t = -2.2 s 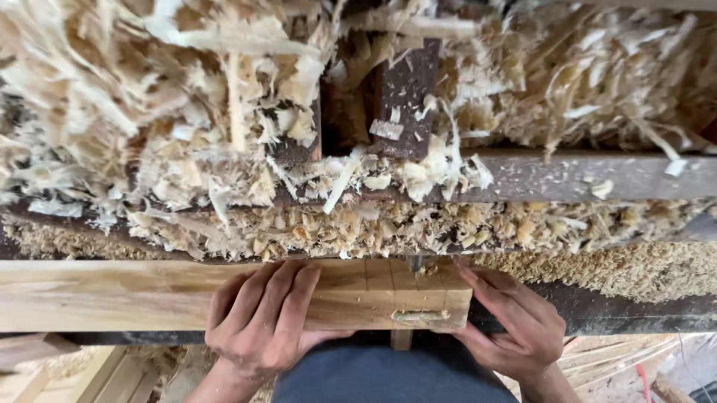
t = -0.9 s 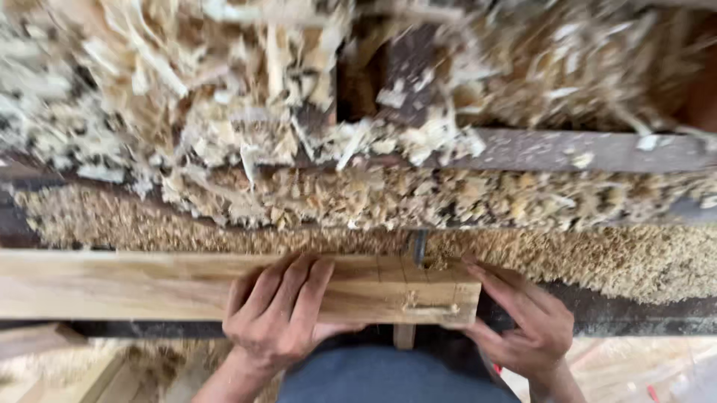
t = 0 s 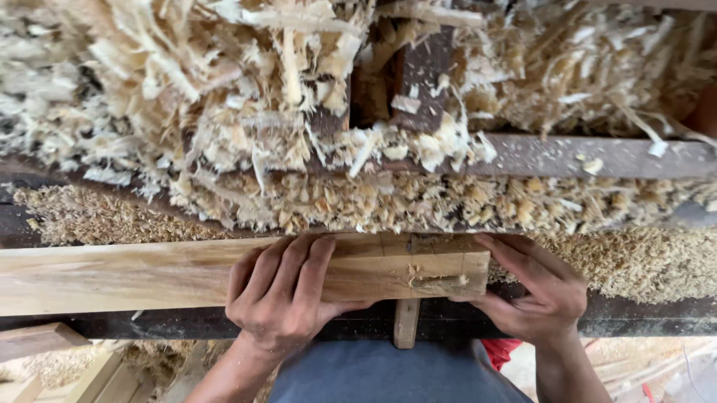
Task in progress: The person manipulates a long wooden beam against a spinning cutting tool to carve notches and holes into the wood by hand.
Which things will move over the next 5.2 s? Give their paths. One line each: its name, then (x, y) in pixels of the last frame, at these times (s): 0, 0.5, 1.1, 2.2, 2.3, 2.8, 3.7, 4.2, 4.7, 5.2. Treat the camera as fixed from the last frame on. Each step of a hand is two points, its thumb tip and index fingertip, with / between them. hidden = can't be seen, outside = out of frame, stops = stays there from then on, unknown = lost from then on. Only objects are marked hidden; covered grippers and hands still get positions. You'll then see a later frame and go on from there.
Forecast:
long wooden beam with slots: (218, 273) (226, 290) (234, 286) (225, 290) (226, 275) (220, 291) (213, 286) (210, 279) (209, 270) (204, 277)
left hand: (372, 295)/(319, 239) (379, 314)/(332, 260) (379, 301)/(335, 252) (378, 310)/(331, 248) (376, 305)/(330, 242) (372, 310)/(326, 245) (358, 307)/(316, 248) (355, 298)/(313, 242) (350, 298)/(308, 241) (349, 301)/(306, 245)
right hand: (460, 289)/(491, 239) (461, 319)/(491, 268) (465, 305)/(492, 260) (462, 301)/(478, 261) (471, 292)/(487, 253) (454, 302)/(475, 258) (445, 301)/(468, 259) (447, 291)/(476, 251) (440, 290)/(470, 251) (439, 292)/(465, 255)

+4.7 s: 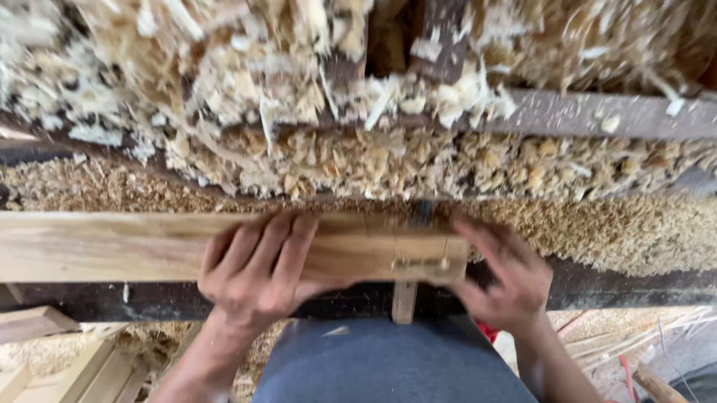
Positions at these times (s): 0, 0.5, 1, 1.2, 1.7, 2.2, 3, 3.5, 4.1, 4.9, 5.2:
long wooden beam with slots: (199, 246) (194, 253) (185, 249) (184, 249) (217, 255) (189, 238) (290, 286) (398, 298) (394, 278) (378, 262) (378, 260)
left hand: (346, 272)/(301, 216) (345, 275)/(299, 220) (337, 277)/(294, 219) (341, 272)/(291, 219) (380, 279)/(328, 217) (348, 269)/(296, 213) (205, 302)/(132, 253) (330, 310)/(313, 280) (329, 294)/(272, 255) (315, 271)/(266, 235) (315, 270)/(265, 232)
right hand: (434, 264)/(464, 223) (433, 266)/(459, 228) (427, 268)/(453, 224) (441, 263)/(455, 217) (467, 267)/(490, 221) (434, 266)/(466, 220) (487, 323)/(522, 273) (491, 335)/(553, 284) (521, 281)/(526, 249) (499, 266)/(529, 233) (497, 267)/(530, 231)

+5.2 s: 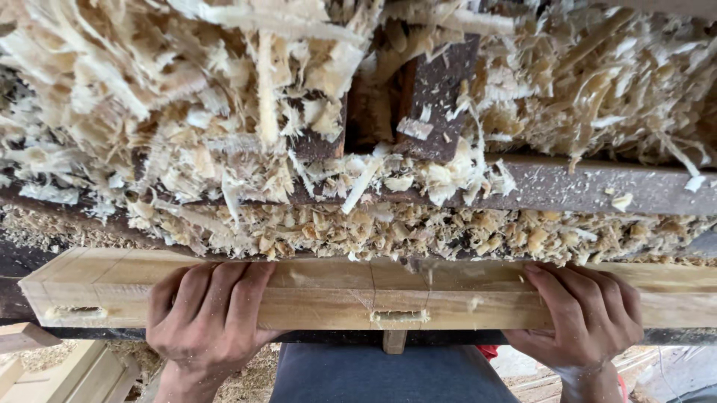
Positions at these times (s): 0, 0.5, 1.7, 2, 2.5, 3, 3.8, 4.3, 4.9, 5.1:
long wooden beam with slots: (375, 293) (388, 283) (383, 292) (385, 289) (408, 316) (394, 292) (406, 269) (400, 294) (398, 290) (402, 266)
left hand: (307, 304)/(258, 260) (316, 295)/(256, 246) (311, 302)/(271, 257) (314, 301)/(267, 253) (331, 318)/(275, 269) (325, 314)/(287, 257) (333, 283)/(280, 246) (335, 319)/(296, 261) (335, 297)/(282, 264) (334, 295)/(285, 246)
right hand: (500, 306)/(536, 269) (500, 281)/(539, 255) (514, 298)/(548, 263) (516, 291)/(550, 263) (520, 293)/(543, 264) (522, 302)/(556, 261) (528, 277)/(563, 249) (530, 305)/(565, 265) (547, 284)/(578, 268) (543, 268)/(573, 248)

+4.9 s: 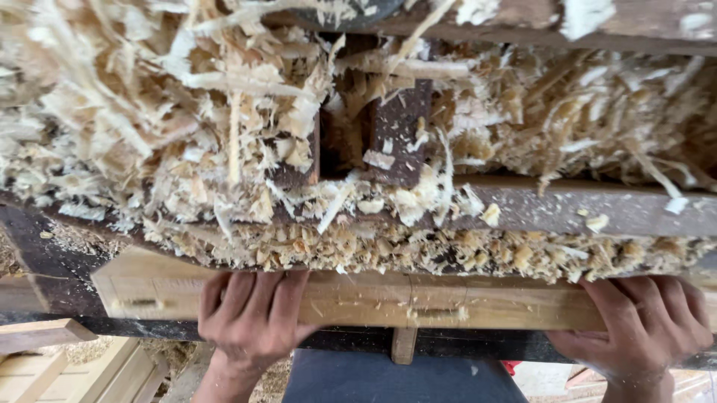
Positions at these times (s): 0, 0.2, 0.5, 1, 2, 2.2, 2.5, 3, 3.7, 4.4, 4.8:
long wooden beam with slots: (403, 299) (407, 276) (418, 297) (413, 302) (425, 325) (418, 293) (414, 280) (406, 301) (394, 301) (388, 298) (398, 290)
left hand: (339, 304)/(291, 270) (337, 303)/(293, 253) (347, 334)/(309, 277) (351, 323)/(312, 269) (351, 316)/(304, 273) (352, 313)/(302, 268) (344, 311)/(298, 268) (329, 286)/(289, 254) (323, 301)/(281, 259) (323, 306)/(276, 259) (333, 291)/(279, 243)
right hand: (560, 298)/(594, 282) (556, 281)/(588, 262) (550, 324)/(588, 276) (557, 311)/(596, 278) (540, 322)/(576, 286) (542, 314)/(582, 284) (541, 294)/(576, 273) (527, 310)/(563, 279) (517, 315)/(553, 282) (515, 313)/(549, 280) (532, 294)/(567, 266)

